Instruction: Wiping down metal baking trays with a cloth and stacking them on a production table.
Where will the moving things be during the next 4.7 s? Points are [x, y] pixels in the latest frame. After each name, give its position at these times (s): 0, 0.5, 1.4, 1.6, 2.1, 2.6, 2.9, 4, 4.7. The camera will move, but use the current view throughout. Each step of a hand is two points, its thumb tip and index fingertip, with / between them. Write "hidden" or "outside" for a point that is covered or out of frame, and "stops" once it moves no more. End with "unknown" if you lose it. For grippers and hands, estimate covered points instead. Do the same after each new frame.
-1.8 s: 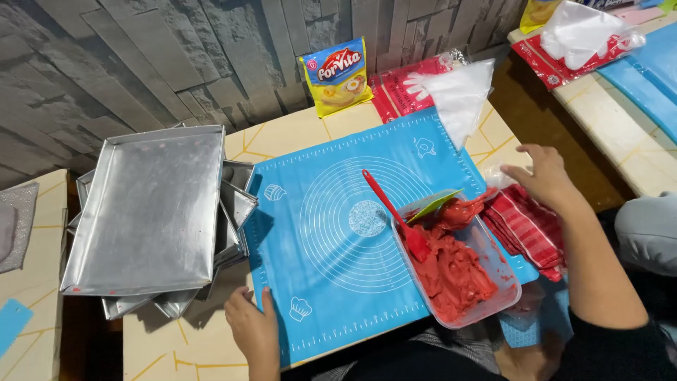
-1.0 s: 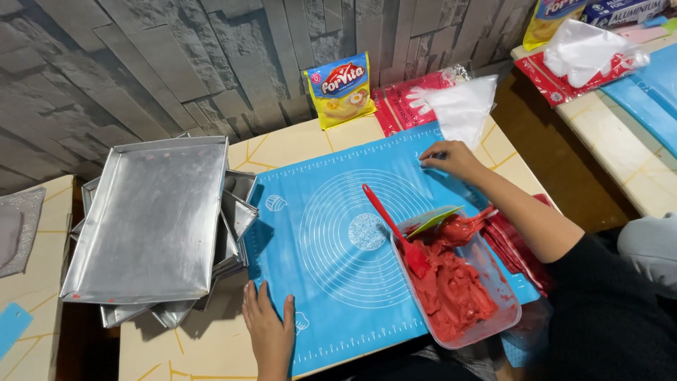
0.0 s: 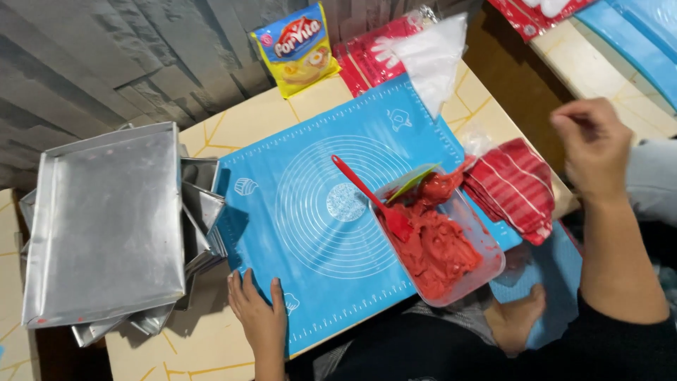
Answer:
red striped cloth: [513, 188] [513, 188] [513, 188] [513, 188] [513, 188] [513, 188] [513, 188] [513, 188] [500, 192]
clear plastic tub of red dough with spatula and scraper: [438, 237] [438, 237] [438, 237] [438, 237] [438, 237] [438, 237] [441, 243] [415, 140] [415, 138]
left hand: [274, 282]/[249, 270] [272, 281]/[245, 271] [275, 281]/[248, 270] [274, 282]/[247, 271] [274, 285]/[249, 273] [360, 274]/[344, 240] [416, 286]/[386, 233] [386, 151]/[369, 128] [279, 280]/[261, 261]
right hand: [558, 114]/[560, 114] [544, 248]/[538, 246] [534, 255]/[537, 253] [598, 211]/[603, 224] [488, 189]/[476, 191] [481, 188]/[460, 192] [505, 199]/[449, 195] [478, 92]/[422, 96] [487, 203]/[509, 162]

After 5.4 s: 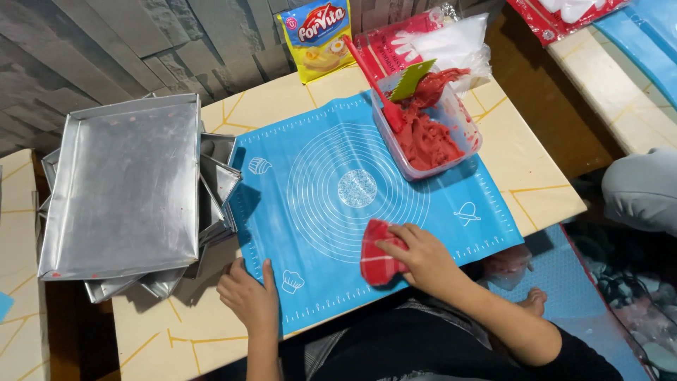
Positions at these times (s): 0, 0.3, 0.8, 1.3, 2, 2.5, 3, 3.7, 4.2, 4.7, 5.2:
red striped cloth: [382, 252] [465, 200] [551, 180] [605, 212] [490, 133] [558, 237] [532, 138] [625, 258] [430, 233] [537, 186] [581, 219]
right hand: [398, 265]/[380, 242] [479, 220]/[469, 195] [552, 200]/[559, 178] [604, 215]/[609, 200] [499, 137]/[472, 132] [569, 242]/[546, 237] [553, 152]/[528, 131] [599, 263]/[601, 262] [418, 243]/[403, 231] [531, 190]/[524, 173] [583, 239]/[588, 212]

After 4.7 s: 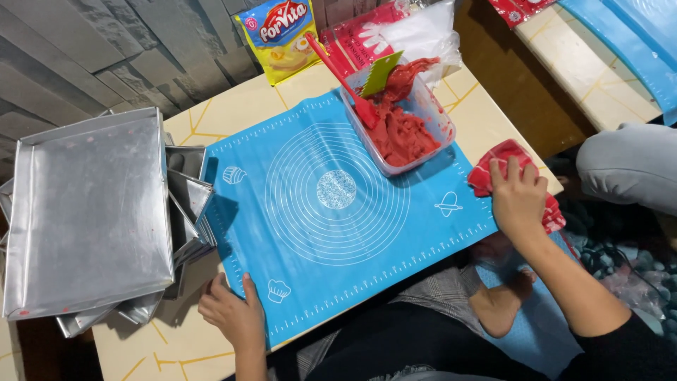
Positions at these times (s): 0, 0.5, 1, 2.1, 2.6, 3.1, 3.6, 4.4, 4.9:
red striped cloth: [508, 175] [556, 200] [505, 96] [555, 127] [476, 113] [470, 125] [471, 123] [493, 181] [489, 186]
rectangular metal baking tray: [90, 213] [90, 213] [90, 213] [90, 213] [90, 213] [90, 213] [84, 209] [178, 214] [318, 252]
left hand: [244, 277]/[221, 278] [243, 278]/[219, 277] [243, 279]/[218, 278] [241, 280]/[217, 279] [142, 322]/[155, 326] [3, 231]/outside outside [86, 265]/[92, 246] [261, 291]/[257, 275]
right hand: [506, 176]/[498, 160] [560, 219]/[563, 192] [523, 114]/[503, 86] [567, 144]/[579, 93] [471, 130]/[475, 117] [452, 142]/[483, 100] [458, 137]/[482, 103] [498, 165]/[467, 157] [486, 178]/[482, 175]

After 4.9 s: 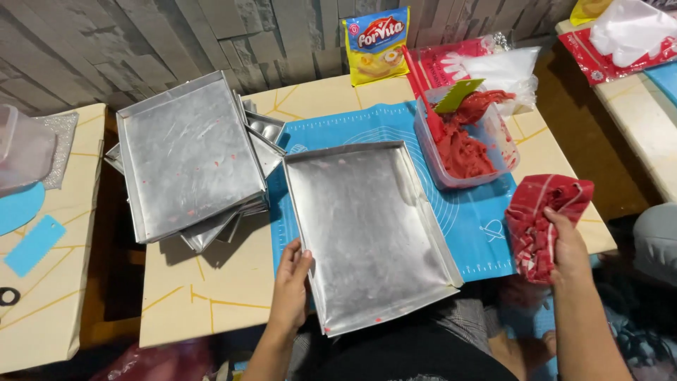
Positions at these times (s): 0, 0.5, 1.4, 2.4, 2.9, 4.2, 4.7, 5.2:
red striped cloth: [544, 220] [482, 191] [344, 169] [350, 240] [353, 156] [350, 192] [383, 185] [368, 206]
rectangular metal baking tray: [367, 234] [375, 225] [375, 221] [372, 216] [376, 217] [371, 215] [370, 210] [370, 208]
left hand: [308, 253]/[305, 240] [322, 238]/[308, 221] [308, 203]/[304, 195] [308, 205]/[305, 193] [306, 204]/[305, 194] [307, 206]/[303, 194] [303, 197]/[300, 186] [304, 195]/[301, 187]
right hand: [544, 211]/[539, 209] [485, 195]/[487, 164] [352, 176]/[336, 159] [360, 242]/[341, 235] [367, 164]/[352, 146] [351, 208]/[328, 198] [391, 194]/[377, 174] [362, 214]/[342, 204]

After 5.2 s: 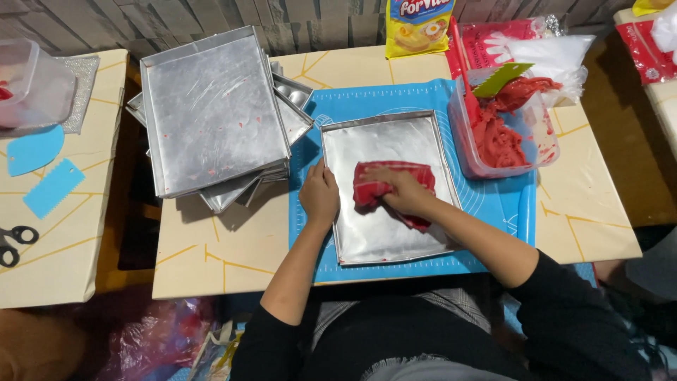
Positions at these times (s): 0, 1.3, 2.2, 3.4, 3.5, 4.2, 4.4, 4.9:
red striped cloth: [389, 186] [365, 220] [416, 188] [425, 189] stops
right hand: [383, 194]/[363, 181] [372, 231]/[348, 224] [395, 203]/[389, 192] [425, 250]/[418, 248] [426, 245]/[419, 243] [635, 293]/[637, 291] [580, 282]/[577, 279] [563, 277]/[564, 274]

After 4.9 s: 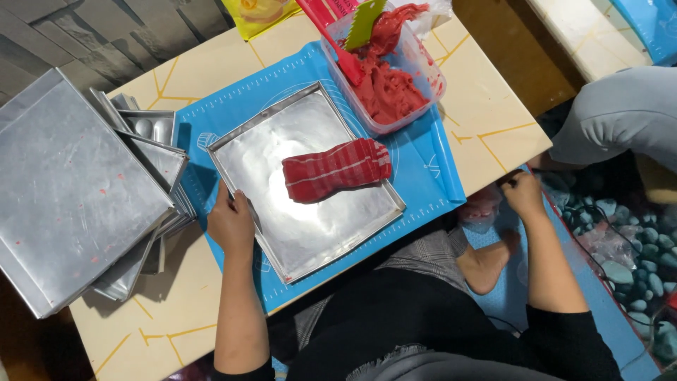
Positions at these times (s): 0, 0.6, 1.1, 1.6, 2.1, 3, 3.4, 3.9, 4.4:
red striped cloth: [336, 170] [336, 170] [311, 164] [321, 109] [349, 161] [355, 185] [318, 210] [316, 211] [329, 168]
right hand: [502, 182]/[501, 178] [446, 158]/[446, 150] [321, 176]/[299, 162] [320, 124]/[310, 106] [353, 186]/[342, 160] [367, 212]/[354, 169] [334, 238]/[319, 201] [317, 242]/[316, 200] [352, 176]/[341, 167]

